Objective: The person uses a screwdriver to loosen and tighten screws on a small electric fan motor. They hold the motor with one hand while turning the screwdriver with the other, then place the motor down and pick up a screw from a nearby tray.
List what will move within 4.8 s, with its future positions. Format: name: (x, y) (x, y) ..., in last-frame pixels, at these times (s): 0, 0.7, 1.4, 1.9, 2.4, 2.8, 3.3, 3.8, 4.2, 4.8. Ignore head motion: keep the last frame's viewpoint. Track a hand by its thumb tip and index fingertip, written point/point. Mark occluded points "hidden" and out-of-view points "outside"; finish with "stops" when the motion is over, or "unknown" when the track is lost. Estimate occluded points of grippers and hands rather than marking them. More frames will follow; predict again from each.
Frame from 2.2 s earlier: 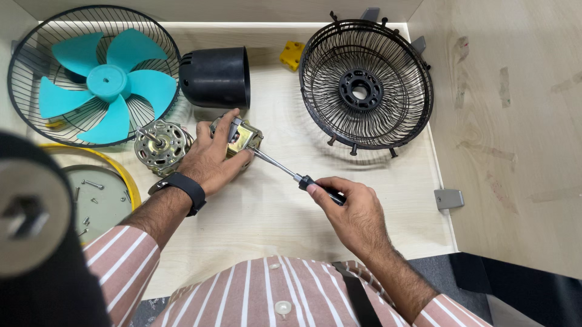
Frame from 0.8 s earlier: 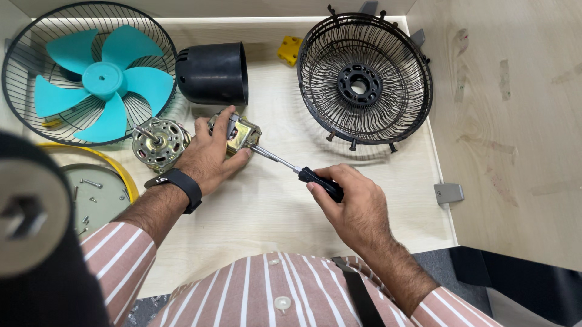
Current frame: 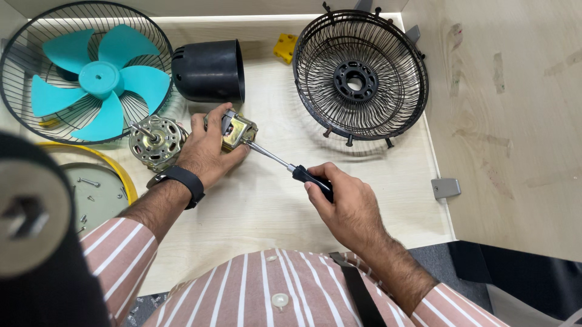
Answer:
black-handled screwdriver: (294, 170) (293, 173) (297, 177) (290, 173) (292, 178) (294, 171) (292, 172) (290, 182) (292, 177) (297, 185)
small brass-framed fan motor: (234, 130) (234, 133) (237, 136) (234, 132) (233, 131) (234, 132) (234, 130) (234, 131) (236, 133) (239, 141)
left hand: (247, 151)/(225, 106) (246, 154)/(229, 108) (243, 160)/(236, 112) (245, 153)/(232, 107) (245, 152)/(234, 106) (244, 154)/(233, 108) (245, 152)/(232, 107) (244, 154)/(232, 105) (248, 159)/(236, 110) (254, 163)/(241, 116)
right hand: (312, 187)/(315, 181) (306, 193)/(315, 178) (308, 193)/(318, 185) (306, 195)/(312, 178) (303, 179)/(300, 188) (310, 188)/(319, 178) (304, 192)/(315, 179) (298, 180)/(303, 197) (302, 192)/(313, 187) (310, 212)/(316, 189)

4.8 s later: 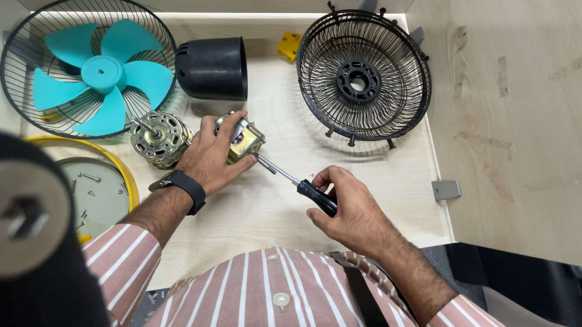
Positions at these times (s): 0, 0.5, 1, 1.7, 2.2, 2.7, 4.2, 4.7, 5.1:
black-handled screwdriver: (298, 183) (298, 174) (296, 175) (296, 176) (295, 177) (301, 170) (295, 178) (295, 177) (291, 184)
left hand: (255, 161)/(243, 113) (251, 154)/(232, 108) stops
right hand: (311, 211)/(317, 188) (309, 186)/(319, 182) (314, 194)/(322, 183) (314, 192)/(323, 185) (312, 184)/(313, 194) (315, 188)/(325, 177) (307, 190)/(314, 194) (310, 196)/(321, 189) (301, 188)/(305, 200)

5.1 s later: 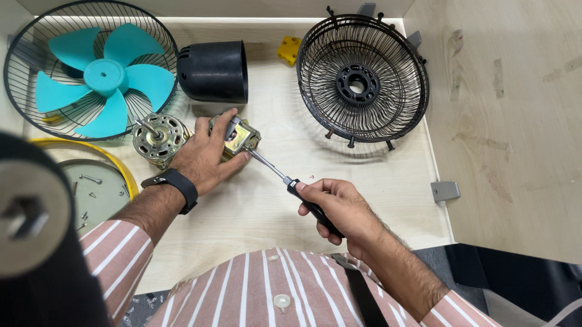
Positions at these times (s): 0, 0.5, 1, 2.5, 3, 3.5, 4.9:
black-handled screwdriver: (291, 184) (295, 174) (291, 171) (286, 181) (285, 181) (290, 175) (288, 174)
right hand: (301, 188)/(305, 200) (308, 188)/(317, 182) (306, 191)/(315, 183) (296, 208)/(300, 192) (296, 193)/(298, 198) (301, 192)/(309, 183) (298, 202)/(310, 190)

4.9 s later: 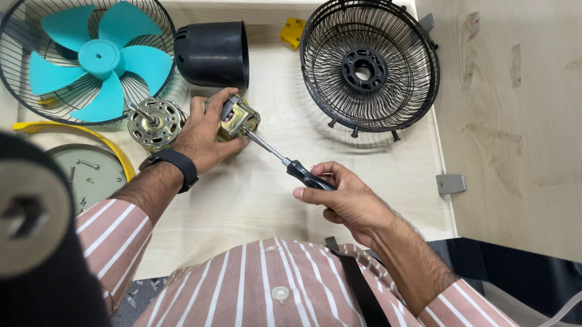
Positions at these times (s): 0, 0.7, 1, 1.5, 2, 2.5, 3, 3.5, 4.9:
right hand: (299, 193)/(312, 181) (305, 174)/(306, 193) (302, 191)/(315, 178) (300, 168)/(303, 183) (305, 180)/(316, 174) (298, 188)/(309, 179) (301, 180)/(304, 187) (300, 186)/(312, 181) (292, 180)/(308, 157)

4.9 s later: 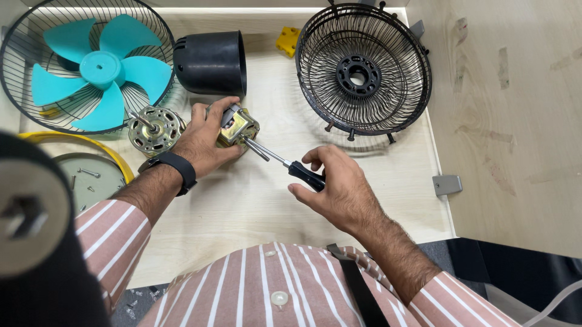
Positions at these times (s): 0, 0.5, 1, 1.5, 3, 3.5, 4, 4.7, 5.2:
black-handled screwdriver: (289, 165) (289, 170) (291, 169) (287, 171) (286, 179) (286, 179) (294, 167) (293, 170) (289, 174)
right hand: (291, 184)/(306, 160) (296, 176)/(302, 188) (300, 184)/(310, 180) (286, 195)/(301, 172) (283, 196)/(302, 182) (290, 191)/(298, 193) (305, 182)/(316, 176) (302, 182)/(310, 176) (297, 194)/(305, 181)

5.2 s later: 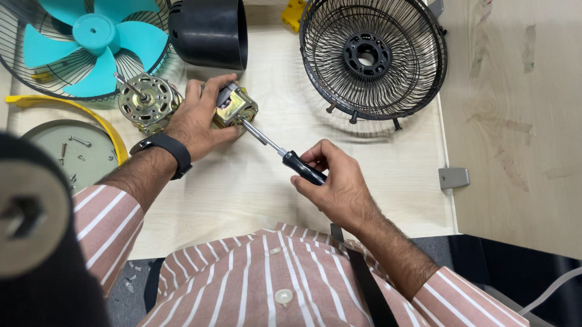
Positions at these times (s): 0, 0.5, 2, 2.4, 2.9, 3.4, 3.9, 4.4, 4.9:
right hand: (291, 176)/(301, 162) (298, 162)/(301, 169) (296, 161)/(300, 175) (303, 167)/(312, 158) (297, 175)/(306, 164) (298, 169)/(297, 173) (295, 168)/(308, 159) (301, 159)/(301, 174) (299, 163)/(300, 174)

